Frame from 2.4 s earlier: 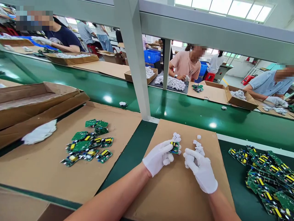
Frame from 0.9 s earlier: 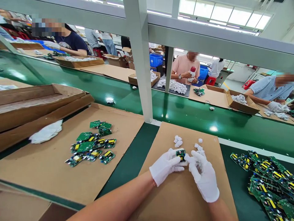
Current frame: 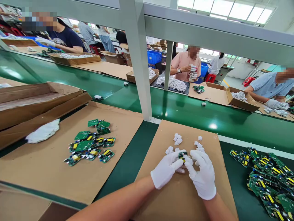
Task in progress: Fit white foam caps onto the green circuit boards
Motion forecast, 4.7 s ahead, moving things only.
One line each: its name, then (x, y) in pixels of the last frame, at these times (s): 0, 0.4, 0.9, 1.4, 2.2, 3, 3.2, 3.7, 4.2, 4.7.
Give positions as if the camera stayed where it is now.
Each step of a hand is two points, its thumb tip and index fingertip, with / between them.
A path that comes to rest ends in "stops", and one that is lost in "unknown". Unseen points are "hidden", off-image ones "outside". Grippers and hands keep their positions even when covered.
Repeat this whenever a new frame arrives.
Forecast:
green circuit board: (182, 156) (181, 157) (182, 155) (184, 156) (185, 155) (184, 165) (186, 167) (185, 157) (183, 157) (186, 157)
left hand: (187, 160)/(192, 157) (188, 161)/(190, 160) (185, 158)/(188, 162) (185, 158)/(191, 161) (186, 158)/(189, 160) (185, 161)/(187, 162) (185, 162)/(188, 164) (188, 161)/(192, 158) (190, 164)/(192, 164) (185, 155)/(191, 159)
right hand: (189, 161)/(189, 153) (184, 162)/(181, 155) (181, 163)/(185, 146) (186, 158)/(184, 147) (187, 158)/(183, 149) (186, 160)/(181, 152) (187, 160)/(180, 152) (187, 158)/(180, 151) (185, 157)/(177, 152) (184, 160)/(179, 153)

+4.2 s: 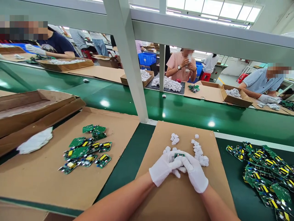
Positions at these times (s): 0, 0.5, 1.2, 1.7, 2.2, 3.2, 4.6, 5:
green circuit board: (179, 155) (183, 155) hidden (144, 124) (134, 116) stops
white foam cap: hidden hidden (175, 145) (154, 129) (133, 114) stops
green circuit board: (105, 147) (105, 147) (105, 147) (105, 147) (105, 147) (107, 140) (176, 151) (176, 150)
left hand: (186, 161)/(188, 162) (181, 154)/(187, 157) (174, 144)/(176, 143) unknown
right hand: (181, 156)/(174, 151) (180, 159)/(176, 152) (183, 156)/(181, 145) (178, 159)/(175, 155) (178, 157)/(180, 164) unknown

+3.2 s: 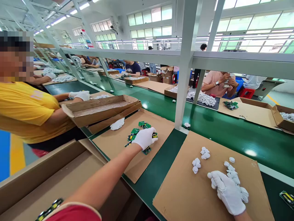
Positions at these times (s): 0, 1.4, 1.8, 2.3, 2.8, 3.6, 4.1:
green circuit board: (154, 135) (211, 164) (212, 162) (213, 166) stops
left hand: (158, 139)/(157, 134) (207, 159)/(210, 160) (208, 161)/(212, 162) (214, 168)/(214, 166) (215, 170)/(215, 164) (215, 169)/(216, 169) (218, 172)/(217, 173)

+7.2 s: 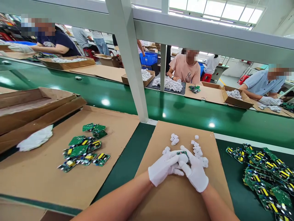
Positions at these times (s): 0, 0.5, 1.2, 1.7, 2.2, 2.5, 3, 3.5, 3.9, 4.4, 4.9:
green circuit board: (182, 154) (181, 156) (183, 154) hidden (177, 125) (178, 119) (105, 108) stops
white foam cap: (183, 158) hidden hidden hidden (180, 124) (180, 120) (104, 107) stops
green circuit board: hidden hidden hidden hidden hidden hidden hidden hidden hidden (128, 142) (173, 147)
white foam cap: hidden hidden hidden hidden hidden hidden hidden hidden (178, 150) (178, 153) (186, 162)
green circuit board: (100, 134) (100, 134) (100, 134) (100, 134) (100, 134) (100, 134) (100, 134) (96, 134) (121, 138) (118, 138) (114, 139)
green circuit board: (100, 128) (100, 128) (100, 128) (100, 128) (100, 128) (100, 128) (100, 128) (97, 128) (118, 131) (121, 130) (125, 130)
left hand: (183, 155)/(188, 158) (188, 162)/(188, 162) (180, 154)/(185, 161) (181, 153)/(182, 156) (173, 127)/(170, 122) (176, 121)/(174, 116) (160, 134)/(162, 127) (96, 128)/(92, 122) (119, 134)/(124, 128) (126, 150)/(133, 140) (172, 142)/(178, 142)
right hand: (180, 160)/(180, 146) (184, 155)/(178, 152) (182, 156)/(178, 148) (184, 155)/(180, 144) (172, 167)/(166, 151) (174, 167)/(168, 161) (169, 169)/(166, 166) (185, 154)/(182, 148) (180, 156)/(178, 157) (180, 158)/(179, 154) (194, 151)/(188, 156)

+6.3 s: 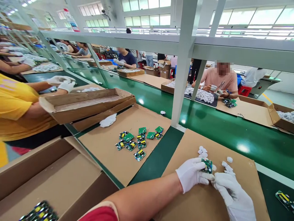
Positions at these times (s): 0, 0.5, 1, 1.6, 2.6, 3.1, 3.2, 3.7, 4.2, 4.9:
green circuit board: (207, 166) (209, 168) (210, 170) (208, 169) (213, 175) (212, 173) (210, 171) (213, 177) (216, 177) (215, 183)
white foam cap: (215, 182) (217, 174) (215, 173) (213, 172) (218, 181) (214, 179) (214, 180) (215, 181) stops
left hand: (207, 164)/(212, 166) (211, 168)/(213, 167) (216, 176)/(215, 168) (215, 175)/(216, 169) (218, 175)/(220, 180) (218, 176)/(217, 185) (216, 174)/(218, 181) (221, 185)/(219, 184) (222, 192)/(226, 181) (214, 182)/(218, 180)
right hand: (217, 184)/(216, 182) (225, 178)/(217, 174) unknown

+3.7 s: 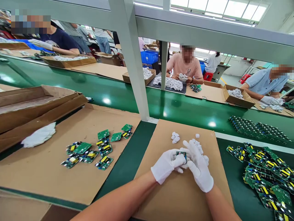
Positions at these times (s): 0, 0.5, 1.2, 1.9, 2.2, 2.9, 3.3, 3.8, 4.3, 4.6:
green circuit board: (182, 156) (185, 155) (185, 160) (187, 158) (184, 155) (184, 155) (184, 156) (172, 138) hidden hidden
white foam cap: (185, 159) (185, 160) (185, 160) (185, 160) (185, 160) (185, 160) (184, 160) (178, 139) hidden hidden
left hand: (188, 160)/(188, 160) (188, 166)/(193, 155) (183, 160)/(187, 157) (184, 159)/(190, 156) (186, 157)/(189, 155) (186, 156)/(192, 154) (190, 164)/(193, 158) (178, 138)/(179, 135) (167, 111)/(165, 109) (166, 121)/(166, 113)
right hand: (186, 161)/(186, 143) (188, 154)/(184, 147) (184, 157)/(182, 148) (184, 158)/(183, 147) (185, 155)/(180, 148) (183, 157)/(179, 152) (184, 156)/(179, 152) (187, 155)/(183, 148) (182, 159)/(177, 155) (180, 163)/(178, 155)

